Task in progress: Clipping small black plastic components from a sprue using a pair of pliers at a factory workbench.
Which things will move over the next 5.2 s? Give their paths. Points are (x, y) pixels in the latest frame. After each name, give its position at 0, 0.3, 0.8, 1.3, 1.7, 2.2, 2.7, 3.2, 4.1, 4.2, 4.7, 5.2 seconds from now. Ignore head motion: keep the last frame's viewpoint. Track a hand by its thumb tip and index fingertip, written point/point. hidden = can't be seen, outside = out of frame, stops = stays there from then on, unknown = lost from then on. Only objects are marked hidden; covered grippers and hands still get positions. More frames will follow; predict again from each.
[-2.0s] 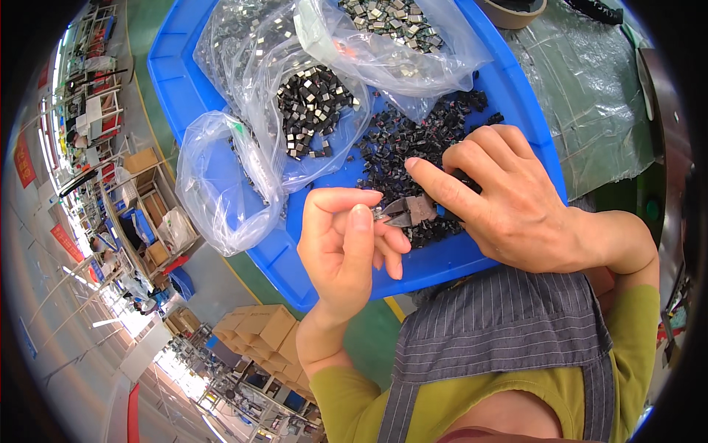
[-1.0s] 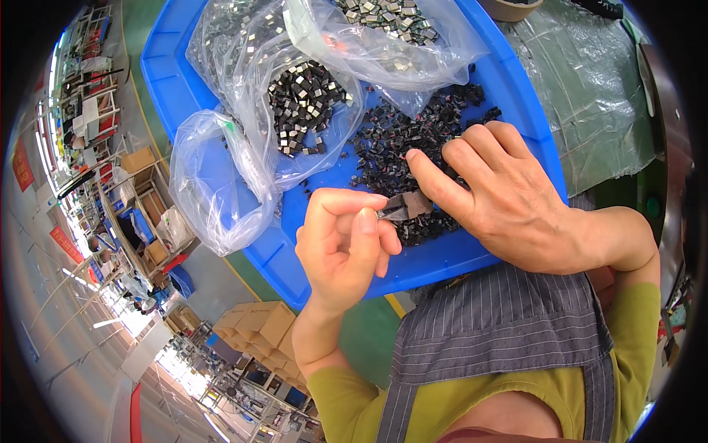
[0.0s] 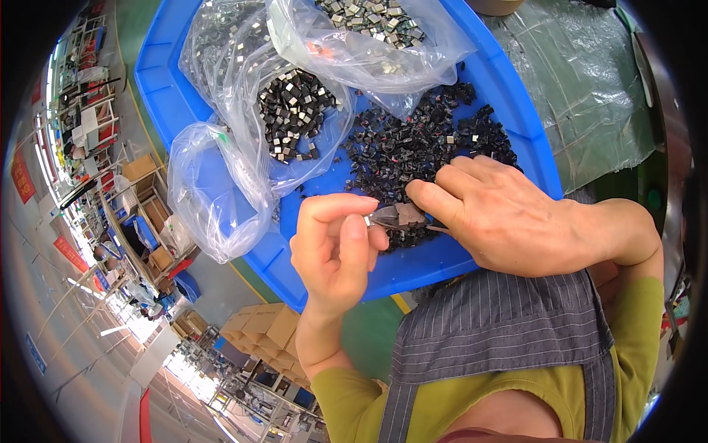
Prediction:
blue-and-black handled cutting pliers: (416, 215) (423, 222) (428, 222) (425, 230) (418, 197) (417, 202) (428, 217) (421, 198) (427, 213) (427, 214) (430, 219) (429, 212)
small black and metal component: (367, 220) (369, 222) (364, 222) (356, 231) (364, 216) (369, 216) (371, 216) (366, 210) (373, 213) (373, 214) (380, 221) (384, 211)
left hand: (352, 213)/(358, 197) (351, 216)/(360, 199) (345, 219)/(351, 200) (331, 225)/(341, 215) (353, 225)/(347, 195) (375, 231)/(354, 197) (362, 229)/(352, 196) (361, 223)/(352, 190) (361, 226)/(353, 193) (363, 226)/(353, 190) (369, 227)/(360, 174) (381, 213)/(387, 196)
right hand: (452, 220)/(441, 200) (440, 240)/(443, 215) (441, 253)/(422, 221) (438, 260)/(416, 240) (452, 195)/(414, 170) (449, 199)/(424, 169) (439, 241)/(420, 213) (444, 204)/(422, 179) (439, 243)/(424, 213) (440, 244)/(424, 215) (440, 252)/(423, 223) (440, 244)/(431, 215)

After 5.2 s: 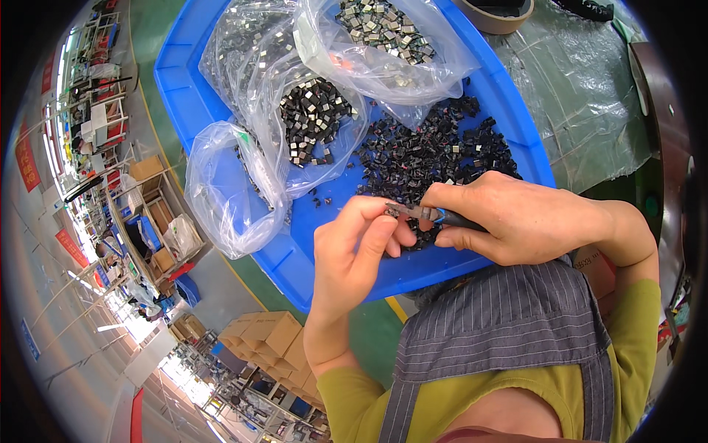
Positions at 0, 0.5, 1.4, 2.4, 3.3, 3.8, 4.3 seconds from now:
blue-and-black handled cutting pliers: (435, 215) (433, 215) (435, 214) (438, 215) (444, 187) (437, 186) (449, 183)
small black and metal component: (393, 213) (388, 215) (384, 213) (265, 213) hidden hidden hidden
small black and metal component: hidden hidden hidden hidden (353, 160) (387, 177) (412, 192)
left hand: (390, 214)/(396, 199) (389, 220)/(382, 210) (389, 215)/(371, 218) (270, 216)/(256, 212) (352, 165)/(344, 153) (390, 193)/(368, 165) (411, 203)/(388, 165)
right hand: (444, 244)/(436, 218) (444, 238)/(438, 213) (451, 241)/(442, 215) (445, 242)/(429, 212) (440, 218)/(424, 187) (439, 201)/(419, 170) (447, 203)/(426, 170)

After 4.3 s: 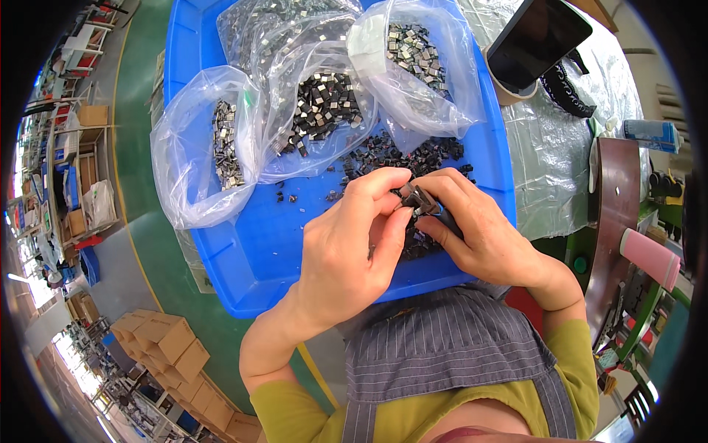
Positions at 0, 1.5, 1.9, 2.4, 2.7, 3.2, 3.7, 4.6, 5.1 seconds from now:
blue-and-black handled cutting pliers: (431, 206) (429, 208) (431, 226) (426, 237) (419, 239) (415, 237) (413, 234) (417, 229) (417, 220)
small black and metal component: (408, 202) (406, 202) (405, 218) (392, 226) (384, 223) (383, 222) (378, 218) (384, 211) (391, 217)
left hand: (400, 213)/(399, 171) (396, 214)/(398, 171) (405, 227)/(417, 198) (387, 229)/(382, 177) (380, 226)/(367, 206) (375, 224)/(365, 207) (373, 222)/(362, 207) (356, 191)/(376, 172) (387, 228)/(391, 196)
right hand: (423, 224)/(416, 190) (422, 228)/(426, 198) (417, 242)/(430, 220) (425, 263)/(422, 245) (422, 264)/(423, 244) (417, 262)/(421, 240) (413, 260)/(423, 236) (416, 254)/(426, 230) (415, 248)/(422, 223)

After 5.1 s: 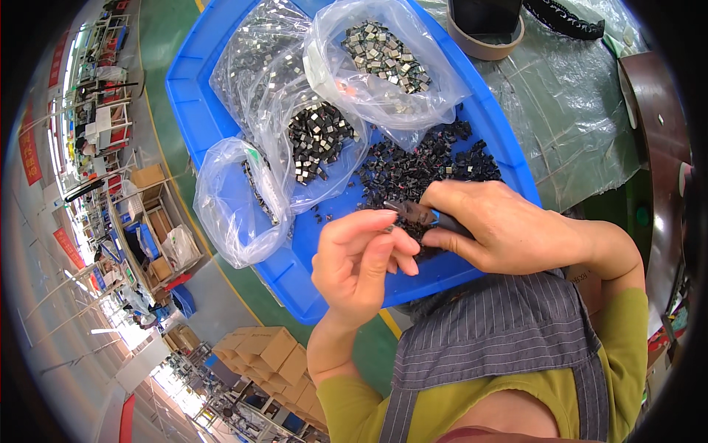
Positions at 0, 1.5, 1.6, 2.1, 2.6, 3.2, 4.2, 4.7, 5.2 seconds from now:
left hand: (387, 239)/(385, 209) (387, 236)/(375, 209) (385, 235)/(374, 211) (388, 234)/(377, 202) (386, 234)/(378, 207) (376, 237)/(371, 203) (381, 240)/(378, 209) (381, 236)/(380, 202) (386, 233)/(382, 199)
right hand: (434, 246)/(437, 219) (450, 220)/(442, 207) (450, 225)/(440, 211) (449, 213)/(444, 199) (449, 225)/(443, 213) (450, 212)/(442, 198) (450, 229)/(443, 215) (449, 218)/(443, 207) (453, 214)/(449, 203)

